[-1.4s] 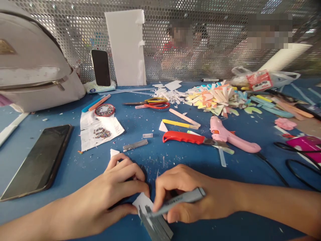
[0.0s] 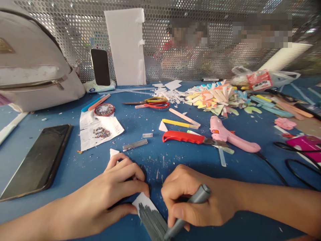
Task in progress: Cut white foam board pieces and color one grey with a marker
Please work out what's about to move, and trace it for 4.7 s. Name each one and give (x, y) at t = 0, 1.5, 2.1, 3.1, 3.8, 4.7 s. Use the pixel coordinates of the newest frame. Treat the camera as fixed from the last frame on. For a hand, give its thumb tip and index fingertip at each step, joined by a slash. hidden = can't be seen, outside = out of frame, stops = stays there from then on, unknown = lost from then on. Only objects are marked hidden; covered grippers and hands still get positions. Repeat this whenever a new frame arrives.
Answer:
grey marker pen: (187, 212) (190, 189) (189, 194) (189, 205) (195, 206) (206, 196)
grey-colored white foam board strips: (151, 218) (154, 217) (154, 216) (147, 213) (147, 209) (149, 200)
left hand: (140, 204)/(150, 199) (138, 204)/(152, 201) (137, 202)/(157, 191) (137, 183)/(140, 188) (142, 230)/(143, 190) (135, 202)/(145, 181)
right hand: (167, 212)/(174, 227) (173, 174)/(177, 200) (170, 182)/(177, 207) (174, 202)/(178, 217) (179, 205)/(185, 218) (190, 178)/(196, 208)

